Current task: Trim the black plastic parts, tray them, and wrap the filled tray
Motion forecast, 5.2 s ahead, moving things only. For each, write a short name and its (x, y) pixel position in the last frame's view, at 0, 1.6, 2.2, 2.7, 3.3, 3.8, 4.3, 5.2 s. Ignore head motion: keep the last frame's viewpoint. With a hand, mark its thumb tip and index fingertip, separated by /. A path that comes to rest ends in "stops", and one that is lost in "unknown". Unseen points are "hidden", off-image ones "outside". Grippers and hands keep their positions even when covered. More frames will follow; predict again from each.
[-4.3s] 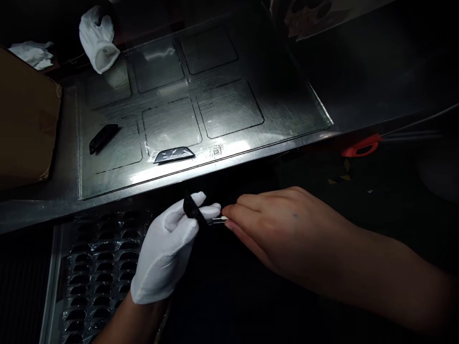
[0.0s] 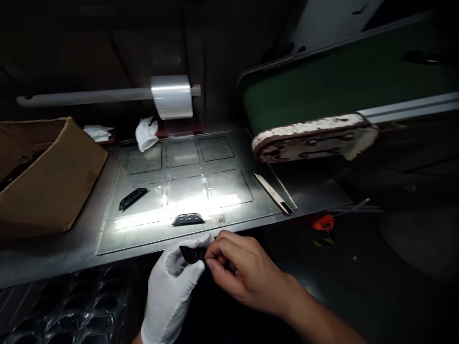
utility knife: (273, 193) (195, 202) (247, 197) (251, 188) (254, 178) stops
black plastic part: (194, 254) (187, 199) (187, 199) (187, 199) (187, 199) (187, 199) (187, 199) (193, 200)
black plastic part: (188, 220) (188, 220) (188, 220) (175, 242) (154, 279) outside outside hidden
left hand: (204, 256)/(198, 241) (168, 210)/(173, 197) (174, 215)/(175, 204) unknown
right hand: (210, 263)/(206, 266) (202, 202)/(192, 199) (255, 194)/(243, 195) unknown

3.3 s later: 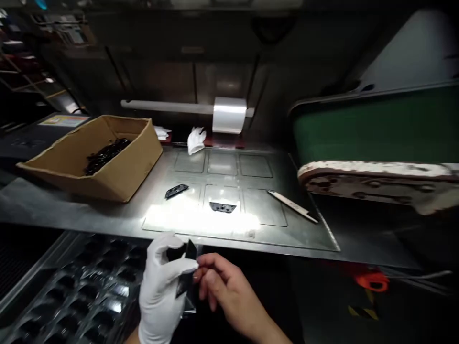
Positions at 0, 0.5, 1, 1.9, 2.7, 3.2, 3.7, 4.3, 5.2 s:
black plastic part: (223, 206) (223, 206) (223, 206) (228, 209) hidden hidden (234, 215) (225, 215) (225, 215)
black plastic part: (186, 268) (140, 341) outside hidden hidden hidden hidden hidden hidden
black plastic part: outside outside outside outside outside outside outside (231, 283) (236, 290)
left hand: (192, 268)/(192, 265) (137, 330)/outside outside (228, 210)/(230, 210) unknown
right hand: (209, 270)/(201, 268) (176, 318)/(175, 322) (192, 293)/(192, 294) (199, 294)/(193, 291) (232, 299)/(223, 288) outside outside (253, 279)/(260, 283) (260, 281)/(256, 293)

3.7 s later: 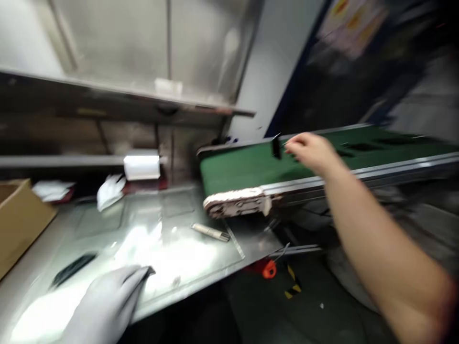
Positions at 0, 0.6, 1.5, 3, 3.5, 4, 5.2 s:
utility knife: (211, 232) (211, 232) (211, 232) (211, 232) (211, 232) (203, 234) outside
black plastic part: (149, 271) (139, 276) stops
black plastic part: (277, 146) outside outside outside outside outside outside
left hand: (146, 280)/(153, 269) outside/(169, 321) (139, 343)/(178, 320) outside unknown
right hand: (291, 141)/(285, 152) (167, 343)/(174, 343) (173, 341)/outside outside outside (203, 236)/(201, 233) outside

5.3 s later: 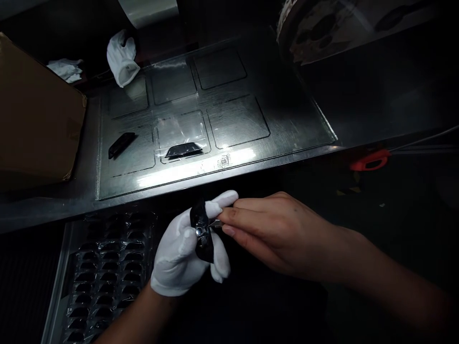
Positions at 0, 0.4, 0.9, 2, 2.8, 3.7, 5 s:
utility knife: (217, 225) (219, 228) (224, 232) (221, 214) (237, 215) hidden (223, 230)
black plastic part: (202, 231) (204, 231) (210, 235) (213, 242) (221, 240) (196, 214) (191, 222)
left hand: (194, 224)/(218, 205) (193, 223)/(224, 204) (201, 225)/(228, 210) (215, 239)/(231, 227) (219, 231)/(242, 245) (190, 213)/(201, 200) (193, 225)/(193, 207)
right hand: (228, 231)/(220, 231) (230, 233)/(215, 230) (236, 239)/(221, 237) (241, 222)/(223, 211) (261, 224)/(255, 224) unknown

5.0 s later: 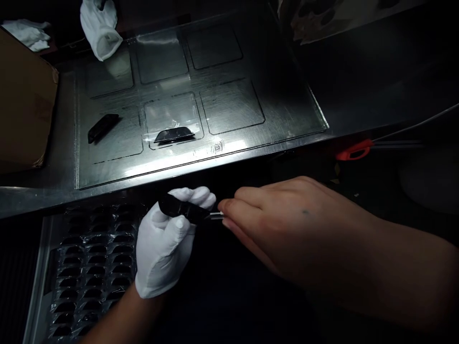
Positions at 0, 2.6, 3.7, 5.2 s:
utility knife: (217, 216) (293, 82) (293, 82) (196, 121)
black plastic part: (184, 208) (198, 200) (164, 117) (166, 113)
left hand: (186, 211)/(185, 192) (189, 200)/(187, 183) (130, 152)/(121, 132) (153, 130)/(157, 122)
right hand: (241, 223)/(240, 229) (327, 154)/(324, 162) (178, 109)/(186, 116) (204, 111)/(208, 120)

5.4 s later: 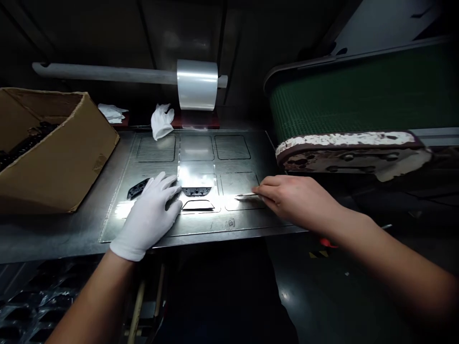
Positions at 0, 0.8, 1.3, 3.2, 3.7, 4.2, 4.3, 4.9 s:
utility knife: (226, 196) (263, 190) stops
black plastic part: (198, 205) (172, 227) (166, 236) hidden hidden hidden hidden hidden
black plastic part: (196, 191) (196, 191) (196, 191) (196, 191) (196, 191) (194, 192) (194, 190) (214, 199)
left hand: (183, 200)/(186, 192) (180, 222)/(185, 228) (162, 234)/(172, 237) outside (72, 329)/(77, 308) (183, 194)/(198, 188) (182, 194)/(196, 190) (196, 205)/(211, 197)

